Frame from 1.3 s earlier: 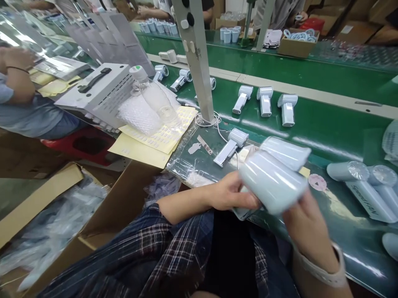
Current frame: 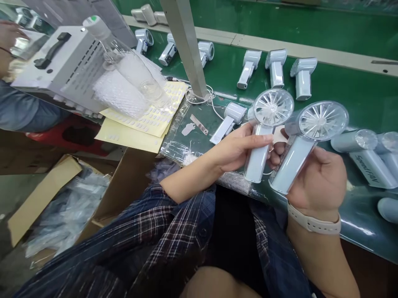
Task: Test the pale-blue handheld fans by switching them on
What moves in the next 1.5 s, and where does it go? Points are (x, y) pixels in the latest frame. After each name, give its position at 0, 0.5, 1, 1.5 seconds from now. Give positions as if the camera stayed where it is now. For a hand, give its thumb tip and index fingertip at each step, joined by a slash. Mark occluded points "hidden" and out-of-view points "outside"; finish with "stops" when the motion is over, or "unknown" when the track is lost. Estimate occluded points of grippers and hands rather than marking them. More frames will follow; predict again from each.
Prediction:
pale-blue handheld fan: (266, 131) (278, 130) (273, 133) (260, 160)
pale-blue handheld fan: (306, 141) (320, 144) (306, 150) (311, 175)
left hand: (279, 135)/(278, 131) (271, 137)/(277, 125) (273, 142)/(268, 132) (268, 155)/(278, 149)
right hand: (310, 141)/(285, 143) (333, 148)/(317, 136) (313, 147)/(304, 140) (276, 180)/(301, 156)

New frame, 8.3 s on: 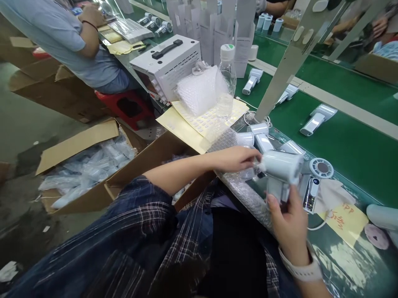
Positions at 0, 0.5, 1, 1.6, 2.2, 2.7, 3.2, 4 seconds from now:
pale-blue handheld fan: (280, 174) (260, 175) (254, 176) (251, 170) (245, 160) hidden hidden hidden
clear bubble-wrap bag: (221, 139) (214, 145) (226, 140) (227, 142) (242, 149) hidden hidden hidden
pale-blue handheld fan: (287, 94) (287, 94) (287, 94) (287, 94) (287, 94) (287, 94) (321, 97) (323, 170)
pale-blue handheld fan: (318, 119) (318, 119) (318, 119) (318, 119) (318, 119) (333, 105) (344, 93) (369, 173)
white charging cable: (318, 226) (318, 226) (318, 226) (318, 226) (318, 226) (318, 226) (318, 226) (292, 231)
left hand: (252, 166)/(257, 166) (245, 146)/(251, 137) (255, 155)/(280, 150) (268, 176)/(292, 183) (237, 110)/(247, 71) unknown
right hand: (268, 193)/(278, 177) (255, 190)/(266, 174) (259, 189)/(262, 174) (257, 184)/(263, 183) (270, 174)/(259, 176) unknown

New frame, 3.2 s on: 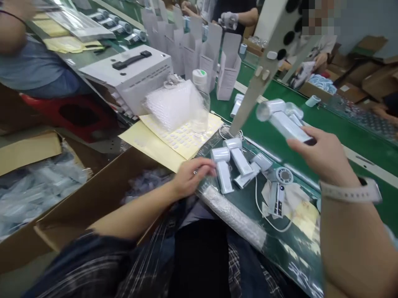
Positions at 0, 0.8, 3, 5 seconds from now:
pale-blue handheld fan: (281, 120) (290, 189) hidden (291, 200)
pale-blue handheld fan: (296, 116) (318, 188) (347, 238) (324, 227)
white charging cable: (267, 222) (270, 239) hidden (281, 239)
left hand: (212, 166)/(217, 164) (298, 198)/(291, 188) unknown
right hand: (287, 137)/(294, 140) (285, 226)/(274, 218) (312, 248)/(308, 229) (322, 237)/(310, 224)

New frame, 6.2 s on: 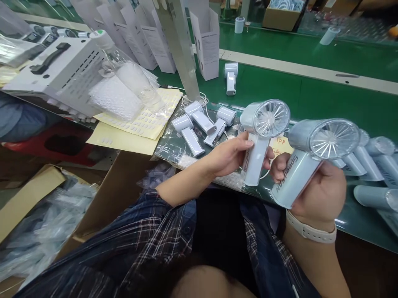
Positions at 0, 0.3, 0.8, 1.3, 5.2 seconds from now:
pale-blue handheld fan: (261, 137) (281, 134) (279, 131) (260, 152) hidden
pale-blue handheld fan: (309, 157) (343, 150) (313, 144) (310, 164) hidden
pale-blue handheld fan: (231, 77) (231, 77) (231, 77) (231, 77) (255, 71)
left hand: (260, 141)/(266, 142) (277, 148)/(276, 133) (274, 149)/(265, 131) (270, 151)/(284, 143) (266, 140)/(254, 113)
right hand: (312, 153)/(291, 161) (364, 151)/(333, 141) (317, 142)/(305, 135) (281, 171)/(309, 145) (254, 101)/(259, 97)

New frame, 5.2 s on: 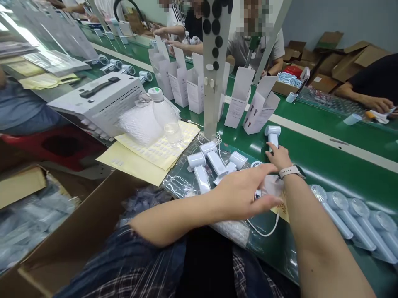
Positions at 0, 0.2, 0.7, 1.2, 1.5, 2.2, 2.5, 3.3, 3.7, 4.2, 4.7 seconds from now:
pale-blue handheld fan: (257, 178) (260, 177) (268, 200) (260, 191) (252, 184) (240, 184) (238, 188) (252, 192) (263, 197) (260, 199) (266, 201)
pale-blue handheld fan: (273, 137) (275, 146) (295, 195) (271, 186) (266, 178) (259, 178) (261, 181) (309, 223) (306, 224) (297, 221) (294, 221)
white charging cable: (264, 233) (264, 233) (264, 233) (260, 241) (240, 234) (247, 251) (251, 246) (263, 233) hidden hidden hidden
left hand: (282, 204)/(268, 169) (266, 192)/(259, 162) (281, 215)/(277, 199) (255, 187)/(266, 194) (238, 180)/(258, 190) (223, 175)/(249, 193) (220, 186)/(246, 200) (257, 208)/(263, 196) (272, 234)/(263, 200) (270, 225)/(261, 199) (274, 226)/(266, 203)
right hand: (264, 148)/(268, 146) (283, 156)/(278, 151) (306, 228)/(296, 209) (268, 219)/(269, 224) (248, 231)/(246, 234) (249, 233)/(245, 244) (257, 228)/(252, 245) (280, 231)/(283, 213) (289, 237)/(288, 222) (287, 230)/(281, 218) (290, 233)/(281, 217)

